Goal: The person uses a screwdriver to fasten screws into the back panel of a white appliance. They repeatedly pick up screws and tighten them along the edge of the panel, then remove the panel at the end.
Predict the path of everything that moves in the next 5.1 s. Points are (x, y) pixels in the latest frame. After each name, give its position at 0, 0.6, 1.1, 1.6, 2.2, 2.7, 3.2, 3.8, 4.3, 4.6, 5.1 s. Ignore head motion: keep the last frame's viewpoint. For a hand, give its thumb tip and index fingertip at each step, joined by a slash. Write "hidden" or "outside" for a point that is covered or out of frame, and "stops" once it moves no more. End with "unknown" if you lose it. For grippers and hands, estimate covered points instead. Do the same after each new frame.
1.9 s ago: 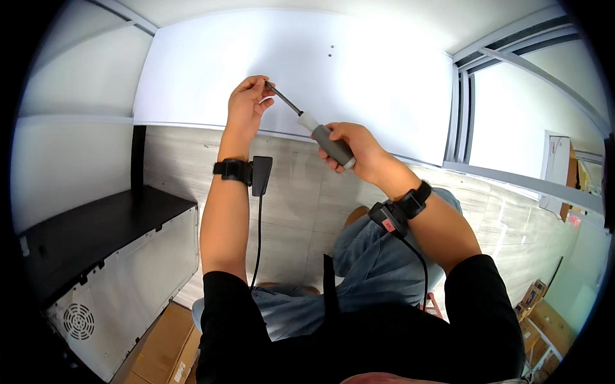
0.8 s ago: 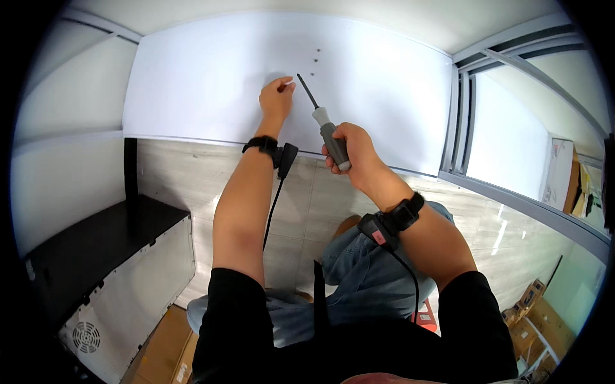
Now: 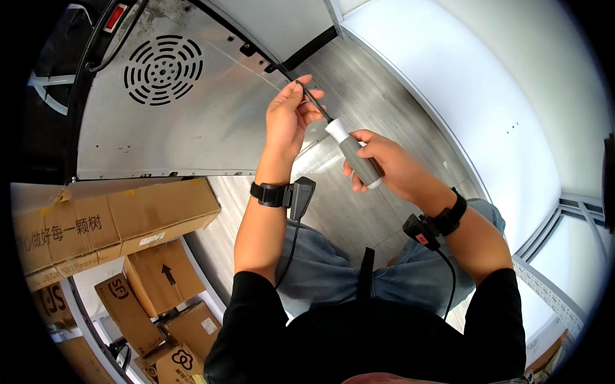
gray-handled screwdriver: (337, 131) (331, 126) (332, 127) (335, 132) (337, 133) (343, 132) (354, 131) (362, 128) (363, 131) (378, 135) (478, 153)
small metal screw: hidden (296, 78) (298, 79) (301, 80) (306, 81) (312, 80) (325, 79) (332, 78) (337, 79) (360, 82) (490, 109)
left hand: (297, 84)/(313, 79) (297, 84)/(310, 79) (300, 85)/(312, 79) (314, 87)/(318, 85) (317, 88)/(322, 83) (324, 89)/(328, 83) (336, 88)/(337, 81) (346, 89)/(342, 82) (344, 93)/(342, 80) (349, 85)/(354, 75) (466, 100)/(469, 102)
right hand: (363, 148)/(345, 143) (353, 145)/(337, 138) (353, 145)/(331, 142) (333, 168)/(338, 157) (342, 174)/(340, 155) (353, 171)/(346, 156) (361, 172)/(357, 156) (366, 174)/(362, 154) (375, 172)/(368, 152) (388, 174)/(381, 157) (476, 168)/(472, 173)

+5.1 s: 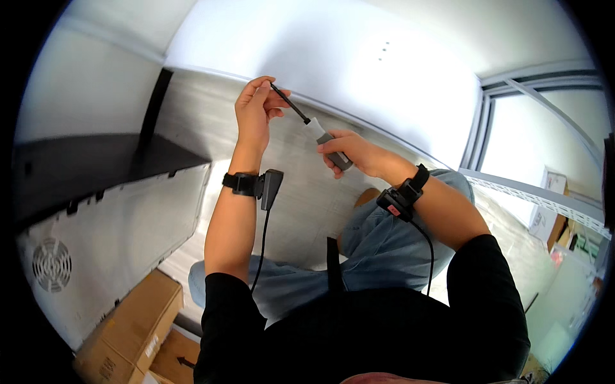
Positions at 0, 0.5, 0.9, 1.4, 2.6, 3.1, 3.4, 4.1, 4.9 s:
gray-handled screwdriver: (314, 128) (385, 112) (388, 111) (341, 109) (207, 194) (209, 191) (205, 200) (207, 195) (210, 194)
small metal screw: (271, 84) (372, 58) (382, 66) (388, 75) stops
left hand: (266, 82)/(274, 79) (350, 62)/(353, 64) (362, 75)/(360, 72) (305, 81)/(314, 80) (167, 172)/(175, 161) (171, 166)/(175, 165) stops
right hand: (320, 146)/(323, 152) (387, 123)/(384, 135) (388, 119)/(384, 131) (345, 124)/(347, 134) (218, 205)/(218, 198) (219, 211)/(224, 190) (215, 209)/(212, 208) (223, 200)/(220, 202) (228, 198)/(224, 192)

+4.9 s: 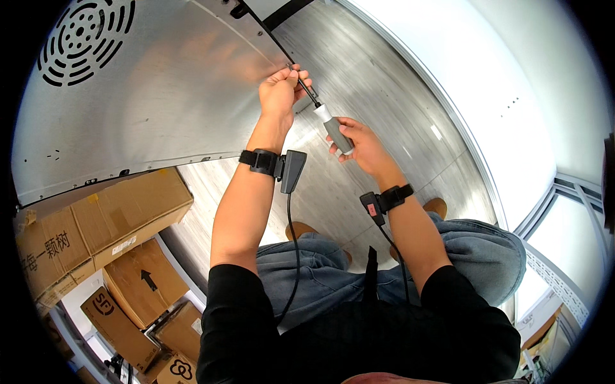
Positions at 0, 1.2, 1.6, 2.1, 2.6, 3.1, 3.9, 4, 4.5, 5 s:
gray-handled screwdriver: (323, 113) (327, 117) (400, 125) (460, 159) (463, 167) (461, 167) (340, 125) (335, 125) (335, 124) (339, 121)
small metal screw: (289, 65) (289, 66) (400, 70) (496, 97) (509, 120) (505, 125) stops
left hand: (296, 69)/(301, 69) (291, 70)/(302, 69) (386, 67)/(393, 71) (476, 88)/(477, 94) (489, 110)/(490, 109) (482, 104)/(485, 102) (314, 89)/(320, 87) (309, 89)/(315, 86) (310, 89)/(316, 87) (314, 86)/(320, 83)
right hand: (341, 126)/(331, 121) (339, 137)/(338, 123) (413, 145)/(402, 134) (462, 177)/(457, 167) (461, 185)/(458, 175) (458, 185)/(455, 175) (357, 133)/(348, 132) (351, 132)/(342, 132) (351, 130)/(343, 131) (351, 129)/(347, 127)

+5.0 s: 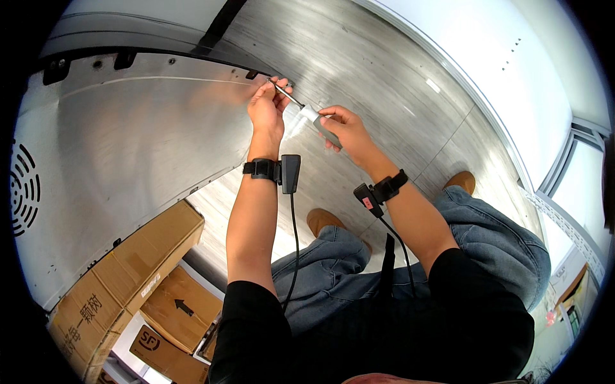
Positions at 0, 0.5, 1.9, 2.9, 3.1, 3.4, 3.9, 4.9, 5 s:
left hand: (270, 83)/(277, 78) (283, 79)/(282, 81) (288, 77)/(284, 78) (285, 80)/(284, 79) (286, 79)/(286, 77) (286, 79)/(287, 79) (278, 78)/(285, 75) stops
right hand: (322, 119)/(319, 117) (318, 129)/(322, 114) (327, 130)/(330, 114) stops

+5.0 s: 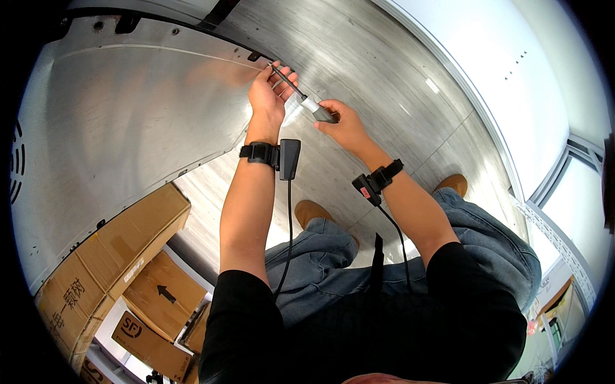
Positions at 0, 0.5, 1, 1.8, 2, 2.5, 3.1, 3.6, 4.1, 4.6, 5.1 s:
gray-handled screwdriver: (308, 103) (313, 106) (390, 108) (470, 142) (467, 142) (453, 125) (325, 105) (318, 104) stops
small metal screw: (270, 63) (275, 66) (377, 54) (510, 87) stops
left hand: (268, 68)/(279, 63) (273, 70)/(284, 65) (363, 51)/(370, 51) (494, 81)/(495, 79) (493, 80)/(495, 78) (470, 68)/(470, 60) (295, 75)/(301, 71) (290, 77)/(293, 74) stops
right hand: (315, 124)/(318, 107) (319, 126)/(322, 111) (397, 125)/(390, 115) (465, 156)/(461, 144) (463, 156)/(459, 145) (449, 142)/(445, 131) (337, 118)/(333, 114) (332, 113)/(330, 113) (333, 113)/(328, 114) (326, 124)/(335, 107) (328, 127)/(330, 113)

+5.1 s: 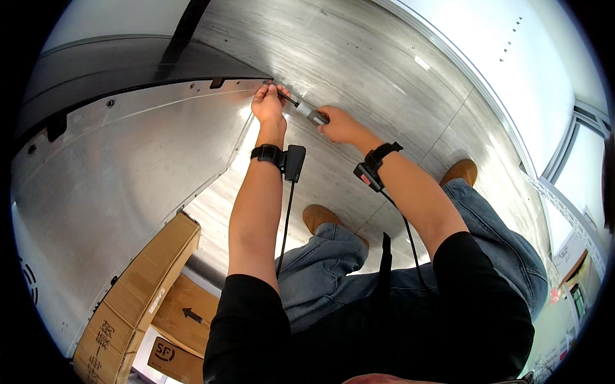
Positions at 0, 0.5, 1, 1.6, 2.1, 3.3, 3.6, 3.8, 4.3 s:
right hand: (316, 129)/(317, 114) (317, 129)/(319, 113) (319, 130)/(324, 110) (319, 125)/(319, 117) (322, 117)/(317, 118) (320, 122)/(320, 113) (319, 125)/(323, 108) (322, 119)/(319, 118) (318, 123)/(320, 115)

